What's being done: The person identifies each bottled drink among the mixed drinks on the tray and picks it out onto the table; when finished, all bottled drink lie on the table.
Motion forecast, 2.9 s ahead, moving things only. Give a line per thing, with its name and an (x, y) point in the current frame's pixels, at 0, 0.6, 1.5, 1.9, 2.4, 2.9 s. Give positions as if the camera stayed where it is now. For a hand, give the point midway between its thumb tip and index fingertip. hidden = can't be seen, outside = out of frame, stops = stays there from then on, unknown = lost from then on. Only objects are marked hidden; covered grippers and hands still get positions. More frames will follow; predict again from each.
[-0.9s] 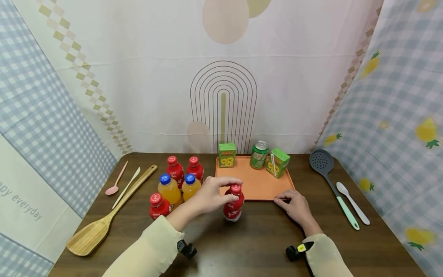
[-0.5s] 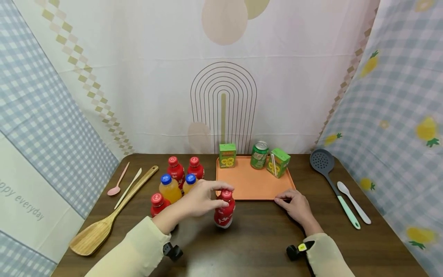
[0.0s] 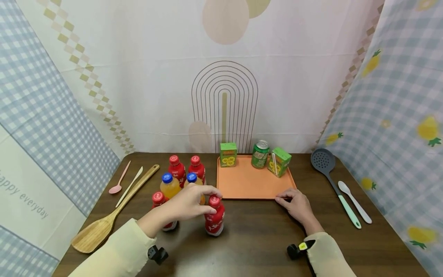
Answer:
red drink bottle: (215, 218) (199, 216) (189, 214) stops
left hand: (221, 204) (203, 204) (192, 201) stops

